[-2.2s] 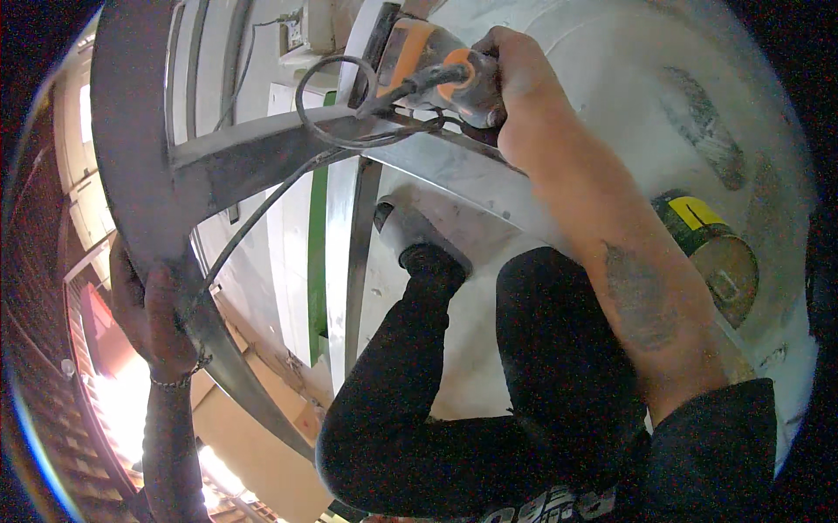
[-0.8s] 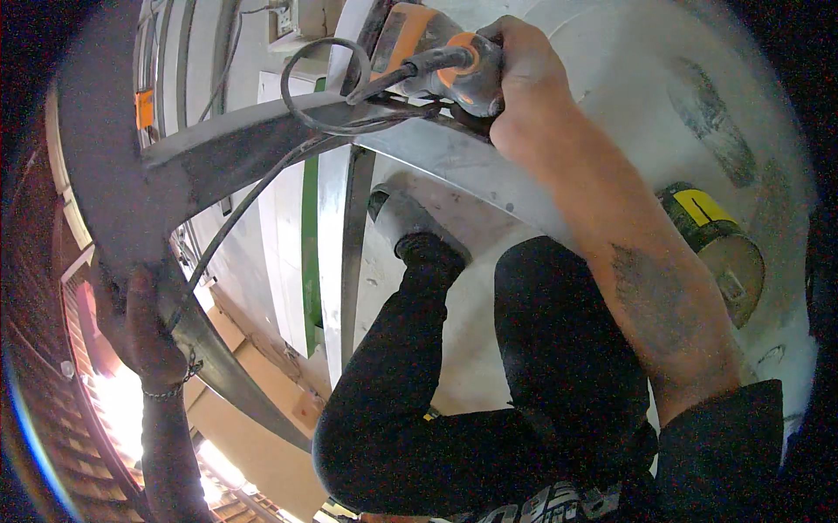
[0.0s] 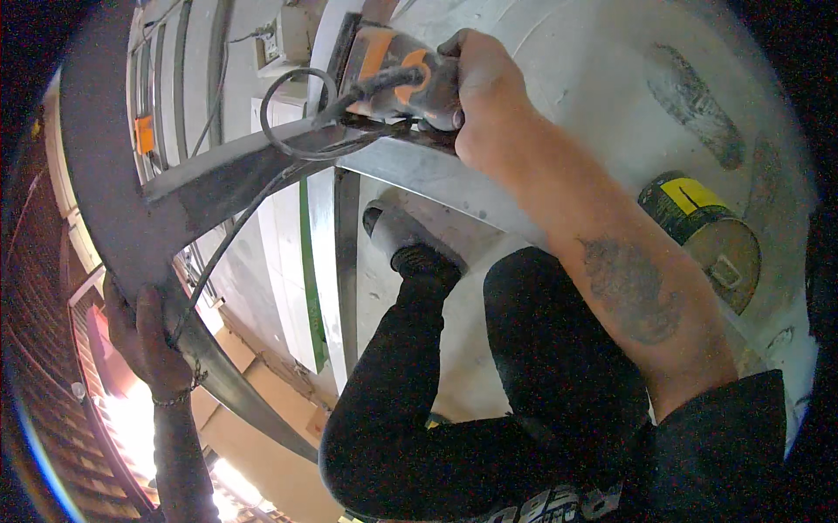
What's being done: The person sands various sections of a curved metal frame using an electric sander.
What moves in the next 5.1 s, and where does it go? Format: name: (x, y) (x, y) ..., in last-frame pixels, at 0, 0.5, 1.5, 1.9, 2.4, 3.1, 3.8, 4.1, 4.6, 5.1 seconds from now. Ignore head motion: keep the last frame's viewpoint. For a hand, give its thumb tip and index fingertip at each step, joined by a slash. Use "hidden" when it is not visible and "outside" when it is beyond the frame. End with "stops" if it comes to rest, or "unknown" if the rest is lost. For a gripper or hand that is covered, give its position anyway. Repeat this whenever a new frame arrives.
orange and grey electric sander: (397, 75) (401, 69) (393, 76) (401, 72) (393, 58) (414, 9) outside outside (388, 53) outside
left hand: (148, 291)/(127, 261) (143, 290)/(125, 255) (142, 291)/(124, 262) (150, 285)/(125, 248) (152, 282)/(132, 250) (159, 279)/(140, 247) (157, 285)/(139, 250) (149, 290)/(136, 257) (149, 280)/(139, 250) (153, 289)/(137, 257)
right hand: (449, 43)/(434, 54) (451, 41)/(438, 48) (445, 43)/(429, 49) (455, 40)/(447, 51) (451, 32)/(440, 43) outside/(462, 5) outside outside (430, 29)/(448, 41) outside

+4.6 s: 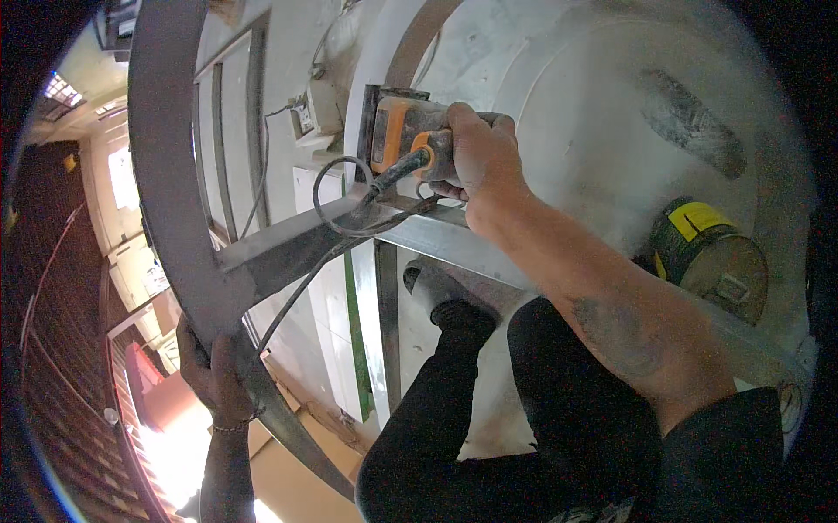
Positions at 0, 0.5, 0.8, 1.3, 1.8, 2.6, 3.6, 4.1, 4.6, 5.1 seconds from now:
orange and grey electric sander: (411, 136) (444, 48) (471, 21) (433, 67) (410, 128) (507, 4) (427, 85) (428, 80) (518, 7) (465, 22)
right hand: (442, 112)/(461, 117) (498, 35)/(490, 43) (534, 10)/(509, 13) (481, 50)/(467, 61) (446, 100)/(462, 114) (560, 3)/(539, 3) (471, 66)/(460, 75) (470, 67)/(459, 74) outside (523, 7)/(504, 12)

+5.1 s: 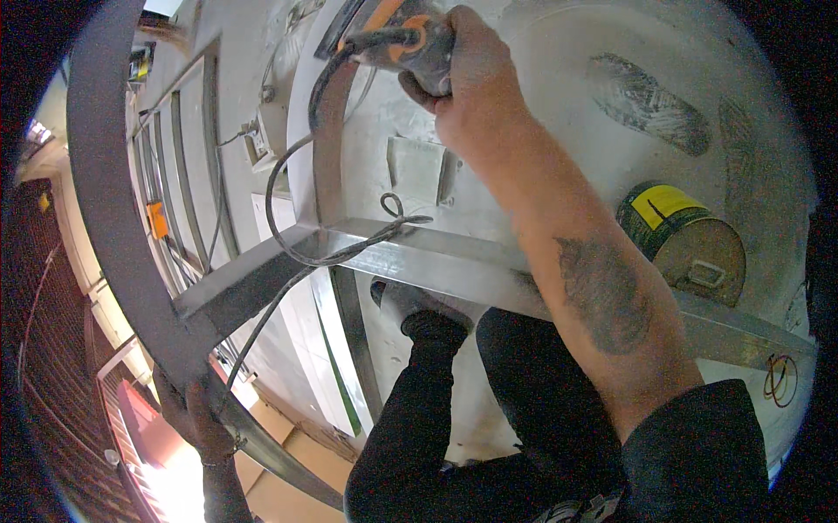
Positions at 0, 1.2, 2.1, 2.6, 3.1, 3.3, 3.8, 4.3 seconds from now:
orange and grey electric sander: (394, 33) (348, 151) (351, 151) (351, 178) (354, 122) (369, 70) (390, 42) (404, 29)
right hand: (453, 8)/(434, 16) (391, 113)/(398, 120) (388, 121)/(405, 124) (381, 146)/(400, 145) (392, 96)/(389, 108) (425, 45)/(411, 57) (426, 27)/(444, 31) (426, 25)/(462, 18)

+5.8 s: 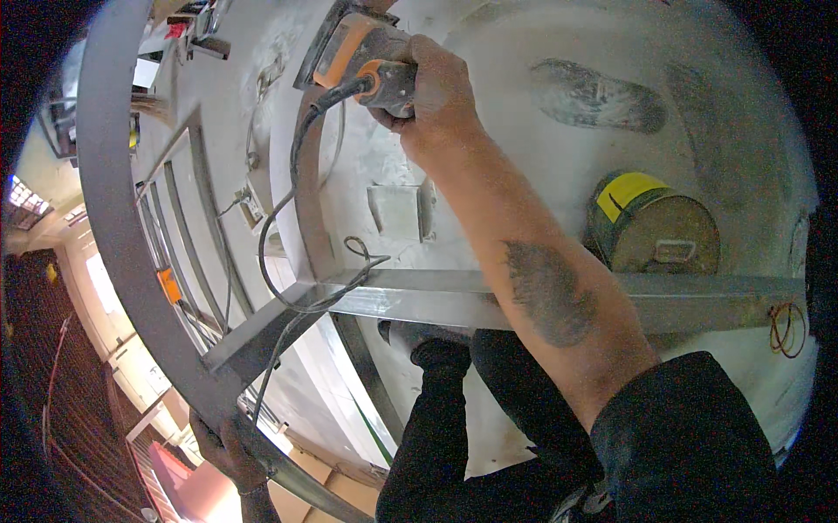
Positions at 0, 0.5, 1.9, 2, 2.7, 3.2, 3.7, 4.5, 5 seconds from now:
orange and grey electric sander: (360, 59) (331, 119) (318, 185) (320, 200) (337, 102) (323, 174) (322, 190) (324, 182) (341, 105)
right hand: (403, 43)/(393, 49) (364, 92)/(358, 101) (339, 155)/(348, 160) (342, 172)/(343, 181) (377, 69)/(367, 78) (354, 142)/(344, 152) (351, 154)/(346, 164) (350, 151)/(351, 158) (389, 70)/(366, 87)

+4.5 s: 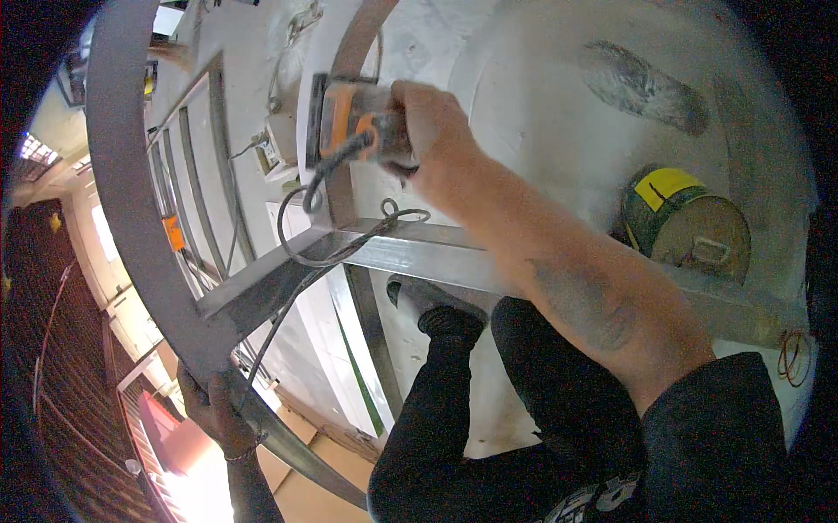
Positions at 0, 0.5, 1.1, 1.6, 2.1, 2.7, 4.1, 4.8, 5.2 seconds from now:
orange and grey electric sander: (357, 123) (388, 45) (355, 162) (402, 16) outside outside outside (399, 35) outside
left hand: (211, 370)/(192, 347) (212, 371)/(196, 349) (215, 363)/(195, 343) (144, 243)/(116, 211) (152, 17)/(146, 33) (163, 7)/(155, 21) (125, 30)/(137, 20) (126, 22)/(138, 26) (124, 34)/(134, 34)
right hand: (392, 93)/(390, 102) (446, 18)/(419, 31) (383, 127)/(398, 131) (448, 8)/(433, 12) outside outside outside (453, 21)/(462, 23) outside

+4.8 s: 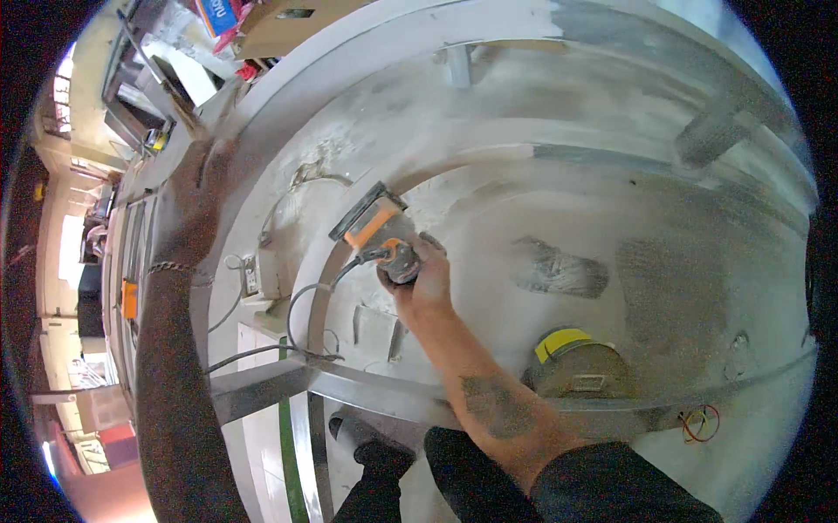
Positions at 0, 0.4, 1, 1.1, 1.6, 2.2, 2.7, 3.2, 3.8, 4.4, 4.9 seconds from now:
orange and grey electric sander: (380, 233) (431, 194) (509, 177) (496, 177) (425, 193) (395, 214) (414, 201) (484, 182) (408, 206) (369, 244) (356, 276)
left hand: (222, 142)/(219, 139) (214, 146)/(211, 140) (208, 142)/(205, 128) (204, 137)/(207, 125) (200, 155)/(214, 109) (197, 160)/(208, 113) (200, 165)/(207, 118) (194, 159)/(202, 119) (213, 132)/(212, 144) (239, 135)/(231, 140) (193, 127)/(208, 132)
right hand: (417, 231)/(422, 229) (466, 207)/(461, 202) (551, 197)/(533, 175) (537, 195)/(521, 176) (468, 200)/(454, 194) (433, 207)/(428, 209) (454, 206)/(446, 201) (519, 196)/(505, 179) (452, 211)/(434, 205) (404, 236)/(395, 240) (370, 267)/(389, 270)

